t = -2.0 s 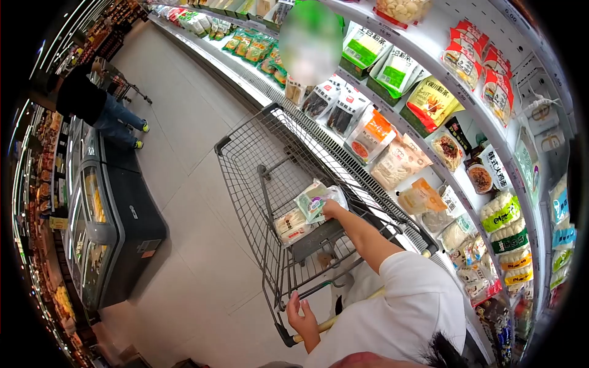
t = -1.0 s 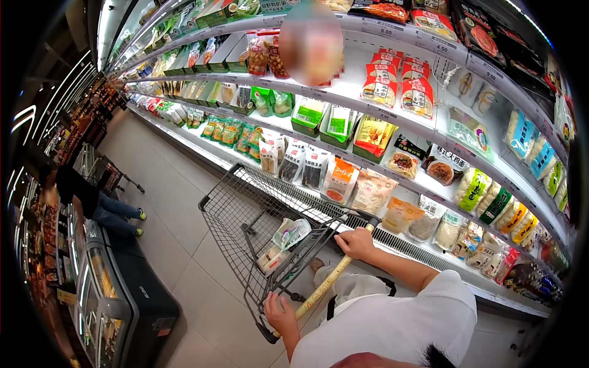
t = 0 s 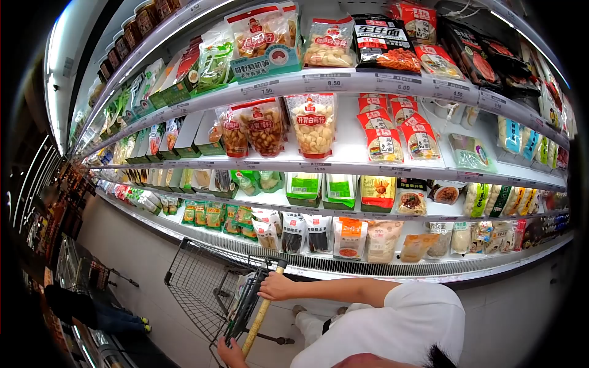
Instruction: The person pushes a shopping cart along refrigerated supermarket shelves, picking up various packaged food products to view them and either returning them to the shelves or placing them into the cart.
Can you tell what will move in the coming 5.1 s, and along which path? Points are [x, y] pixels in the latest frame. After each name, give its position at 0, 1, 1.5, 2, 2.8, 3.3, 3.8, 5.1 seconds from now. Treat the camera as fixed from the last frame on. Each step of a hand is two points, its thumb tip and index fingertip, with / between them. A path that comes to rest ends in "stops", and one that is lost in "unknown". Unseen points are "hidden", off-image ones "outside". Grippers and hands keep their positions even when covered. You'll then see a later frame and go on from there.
wire shopping cart with yellow handle: [224, 299] [189, 269] [183, 260] [178, 266] stops
left hand: [234, 340]/[224, 338] [195, 295]/[187, 292] [237, 259]/[234, 250] [285, 267]/[286, 257] [283, 268]/[284, 258] [284, 269]/[285, 259] [283, 269]/[285, 259] [278, 272]/[279, 261]
right hand: [260, 295]/[269, 293] [234, 292]/[225, 280] [295, 271]/[293, 263] [288, 271]/[287, 265] stops

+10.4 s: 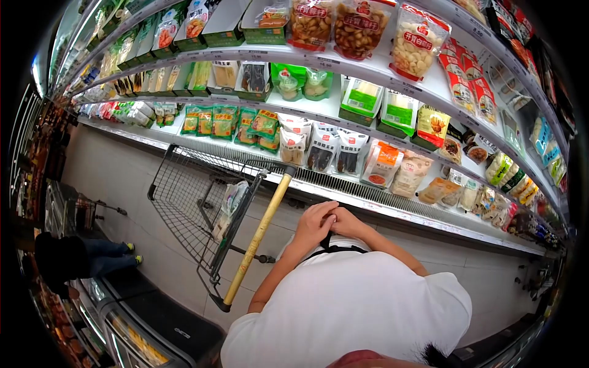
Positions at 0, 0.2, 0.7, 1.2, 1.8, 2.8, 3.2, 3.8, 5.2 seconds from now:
left hand: [332, 217]/[335, 204] [335, 217]/[339, 203] [340, 217]/[344, 201] [340, 216]/[344, 199] [336, 211]/[342, 194] [334, 208]/[338, 191] stops
right hand: [325, 224]/[319, 218] [322, 225]/[316, 219] [318, 223]/[315, 216] [316, 229]/[312, 220] [313, 227]/[308, 217] [311, 220]/[305, 216] [310, 221]/[305, 216] [311, 222]/[306, 218] [309, 218]/[302, 216]

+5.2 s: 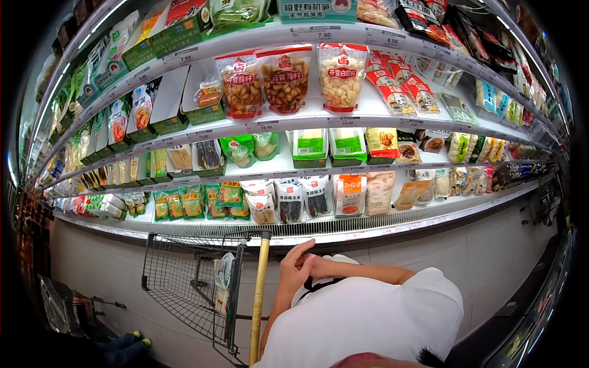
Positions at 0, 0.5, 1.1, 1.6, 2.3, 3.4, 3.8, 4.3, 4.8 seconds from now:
left hand: [313, 256]/[312, 242] [321, 252]/[320, 238] [334, 240]/[335, 226] [336, 232]/[336, 219] [335, 237]/[332, 226] [340, 234]/[338, 222] [343, 234]/[341, 223] stops
right hand: [297, 271]/[290, 271] [301, 267]/[292, 263] [314, 258]/[306, 256] [323, 252]/[317, 249] [368, 120]/[367, 111] [350, 90]/[359, 81] [351, 91]/[353, 87] unknown

